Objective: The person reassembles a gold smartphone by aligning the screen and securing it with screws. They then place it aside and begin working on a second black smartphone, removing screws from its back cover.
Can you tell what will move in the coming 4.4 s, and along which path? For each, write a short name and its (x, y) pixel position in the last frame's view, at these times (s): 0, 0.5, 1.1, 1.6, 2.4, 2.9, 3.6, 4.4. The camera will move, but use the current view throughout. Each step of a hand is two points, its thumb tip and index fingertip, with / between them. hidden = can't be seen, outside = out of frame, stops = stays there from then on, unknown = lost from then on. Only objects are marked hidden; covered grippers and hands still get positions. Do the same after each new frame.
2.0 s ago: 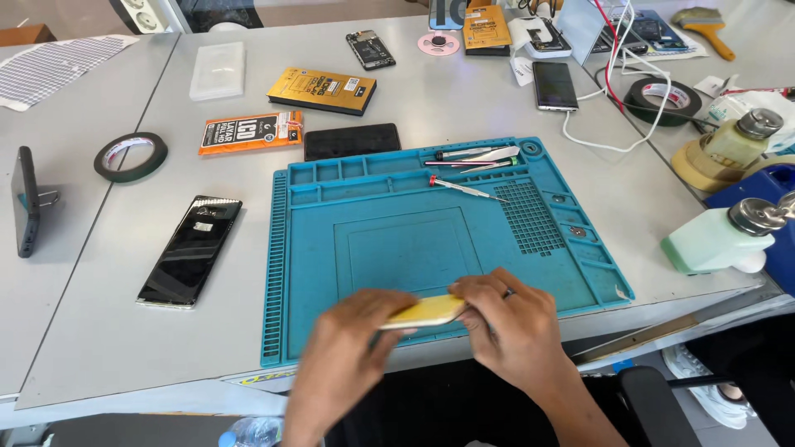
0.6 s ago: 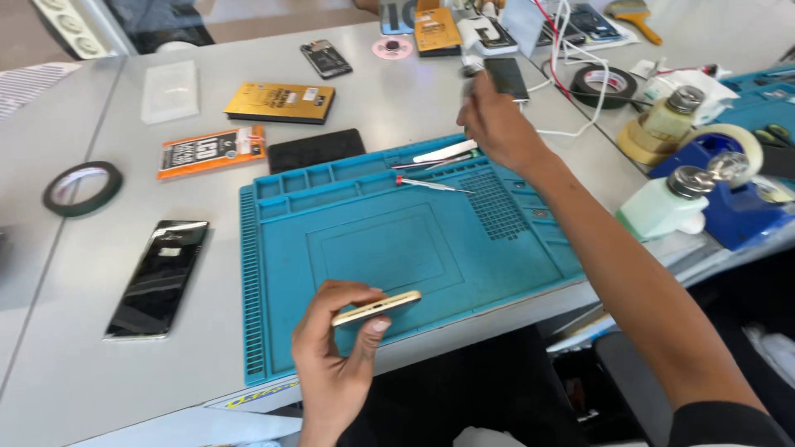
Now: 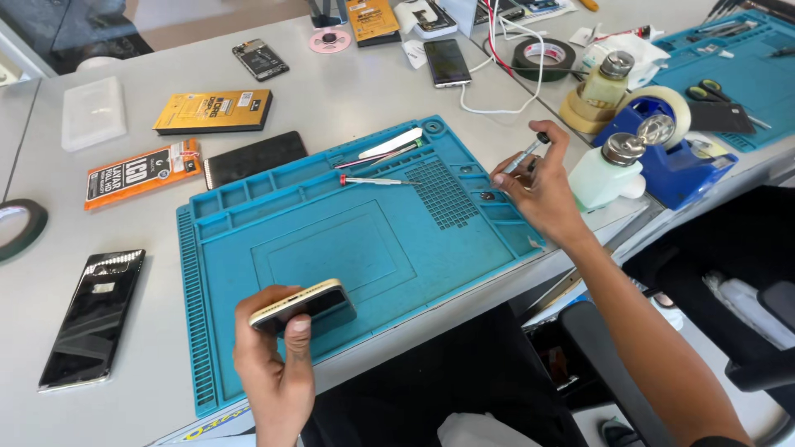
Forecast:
silver screwdriver with black cap: (523, 155) (529, 152) (509, 158) (504, 156) (490, 152) (449, 165) (413, 209) (407, 178)
right hand: (497, 178)/(527, 133) (504, 173)/(544, 113) (492, 176)/(502, 158) (489, 175)/(497, 159) (472, 169)/(485, 155) (433, 186)/(442, 173) (417, 224)/(423, 216) (404, 196)/(411, 190)

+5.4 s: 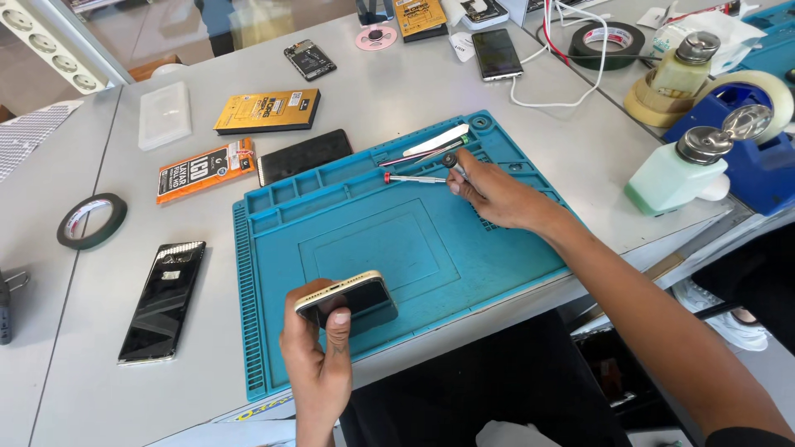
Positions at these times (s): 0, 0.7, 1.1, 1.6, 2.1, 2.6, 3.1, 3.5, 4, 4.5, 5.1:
yellow-gold smartphone: (347, 303) (348, 302) (349, 301) (348, 301) (348, 299) (347, 324) (339, 325) stops
silver screwdriver with black cap: (462, 173) (472, 168) (468, 168) (473, 167) (495, 162) (425, 240) (388, 283) (384, 288) (379, 293) (382, 347) (385, 369)
left hand: (338, 310)/(336, 291) (340, 309)/(336, 291) (339, 308)/(336, 290) (339, 307)/(337, 290) (340, 305)/(335, 286) (333, 325)/(347, 305) (338, 318)/(337, 301) (335, 320)/(336, 300) stops
right hand: (454, 187)/(460, 184) (450, 194)/(452, 184) (451, 186)/(449, 185) (458, 181)/(445, 181) (451, 182)/(453, 174) (364, 277)/(349, 249) (331, 307)/(309, 268) (326, 309)/(306, 272) (326, 304)/(305, 279) (375, 271)/(316, 301) (354, 294)/(311, 318)

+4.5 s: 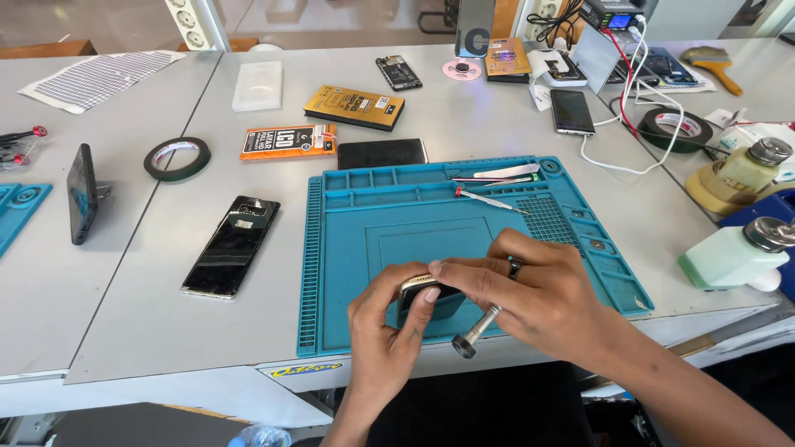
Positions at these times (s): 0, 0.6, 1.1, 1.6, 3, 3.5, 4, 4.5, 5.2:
silver screwdriver with black cap: (486, 320) (492, 337) (536, 308) (546, 236) (490, 265) (484, 271) (478, 269) (469, 238) (487, 205)
left hand: (434, 287)/(435, 269) (432, 290)/(433, 271) (430, 288)/(431, 266) (414, 283)/(414, 264) (421, 282)/(428, 260) (421, 282)/(428, 258) (419, 283)/(426, 258) (426, 289)/(433, 267) (418, 282)/(425, 258)
right hand: (486, 255)/(441, 264) (465, 269)/(441, 275) (507, 275)/(491, 253) (536, 243)/(522, 229) (448, 257)/(450, 259) (451, 258)/(451, 258) (451, 257)/(455, 259) (449, 265)/(443, 270) (473, 230)/(479, 219)

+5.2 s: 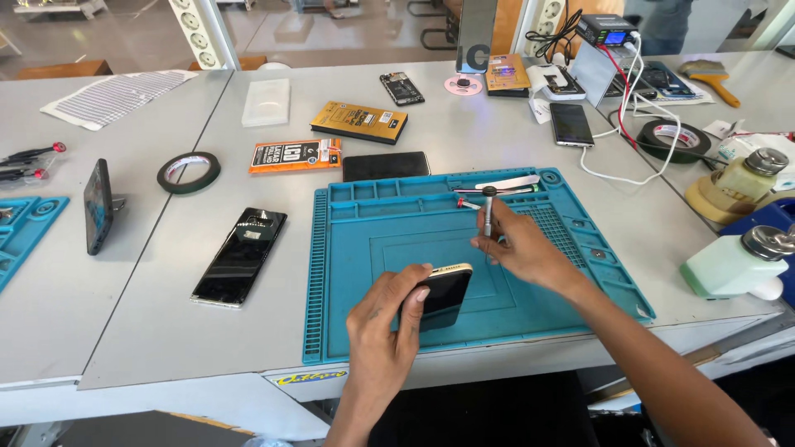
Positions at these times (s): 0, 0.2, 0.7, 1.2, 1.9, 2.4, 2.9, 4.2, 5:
silver screwdriver with black cap: (488, 217) (496, 209) (499, 217) (503, 218) (470, 234) (469, 229) (482, 241) stops
left hand: (420, 292)/(426, 270) (418, 289)/(424, 266) (421, 292)/(427, 269) (422, 293)/(430, 271) (423, 293)/(429, 274) (423, 295)/(430, 275) (422, 296)/(432, 272) (430, 302)/(439, 279) (429, 305)/(435, 283)
right hand: (474, 242)/(480, 232) (480, 232)/(485, 212) (459, 254)/(512, 172) (466, 255)/(514, 178) (468, 250)/(451, 201) (468, 254)/(458, 196) (481, 252)/(478, 220) (469, 269)/(486, 204) (456, 273)/(490, 204)

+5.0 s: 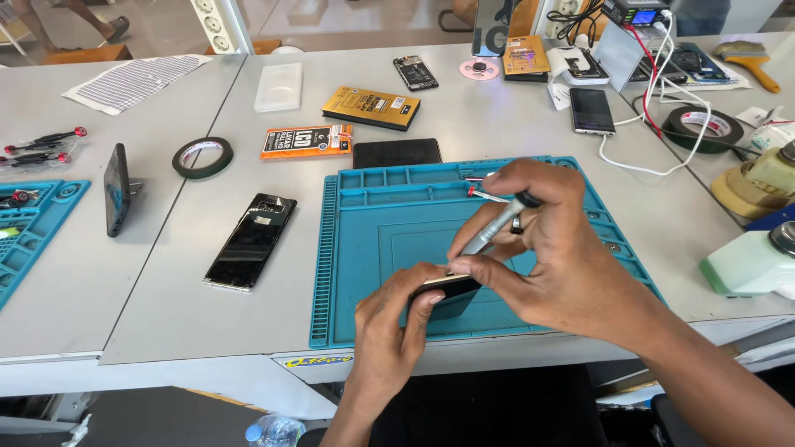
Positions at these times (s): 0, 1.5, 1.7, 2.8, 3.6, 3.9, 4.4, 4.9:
yellow-gold smartphone: (447, 296) (448, 299) (446, 299) (443, 295) (394, 259) (338, 288) (339, 322) (354, 295)
silver screwdriver with black cap: (492, 228) (455, 228) (456, 229) (468, 205) (499, 174) stops
small screwdriver with red cap: (494, 197) (494, 197) (494, 197) (494, 197) (494, 197) (505, 189) (499, 175) (515, 176)
left hand: (433, 294)/(439, 272) (430, 296)/(435, 273) (428, 292)/(435, 274) (429, 290)/(430, 261) (377, 265)/(342, 248) (289, 254)/(309, 237) (295, 246)/(356, 252) (295, 252)/(338, 276)
right hand: (459, 262)/(494, 192) (444, 268)/(432, 207) (437, 276)/(438, 203) (470, 252)/(445, 119) (490, 184)/(499, 182) (489, 202)/(487, 194) (499, 179)/(497, 170) (375, 320)/(355, 287)

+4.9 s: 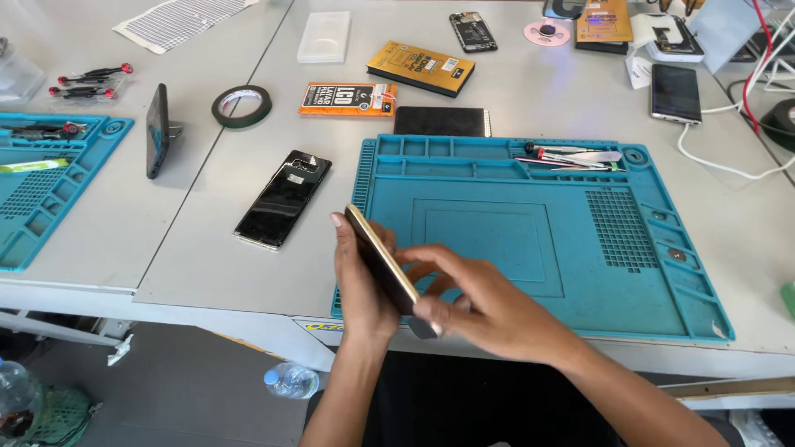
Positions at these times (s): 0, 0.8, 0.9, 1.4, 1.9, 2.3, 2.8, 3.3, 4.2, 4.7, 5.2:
yellow-gold smartphone: (390, 271) (529, 108) (548, 111) (546, 115) (558, 115) stops
black smartphone body with silver frame: (283, 200) (283, 200) (283, 200) (292, 203) (298, 208) (447, 251) (446, 258) (447, 249) stops
black phone back cover: (283, 199) (283, 199) (283, 199) (291, 202) (298, 207) (449, 246) (469, 205) (482, 139) (460, 136) stops
left hand: (332, 216)/(374, 247) (363, 223)/(344, 202) (327, 216)/(302, 195) (312, 225)/(261, 200) (320, 247)/(265, 204) (427, 300)/(420, 214) (428, 298)/(415, 210) (415, 286)/(425, 222) (417, 288)/(418, 232) (411, 293)/(409, 233) (405, 283)/(402, 234)
right hand: (412, 302)/(392, 262) (545, 149)/(537, 82) (561, 141)/(553, 90) (570, 133)/(544, 98) (538, 137)/(515, 115) (484, 264)/(433, 194) (517, 233)/(477, 182) (495, 167)/(493, 120) (478, 137)/(472, 120) (467, 235)/(448, 214) (453, 236)/(438, 208)

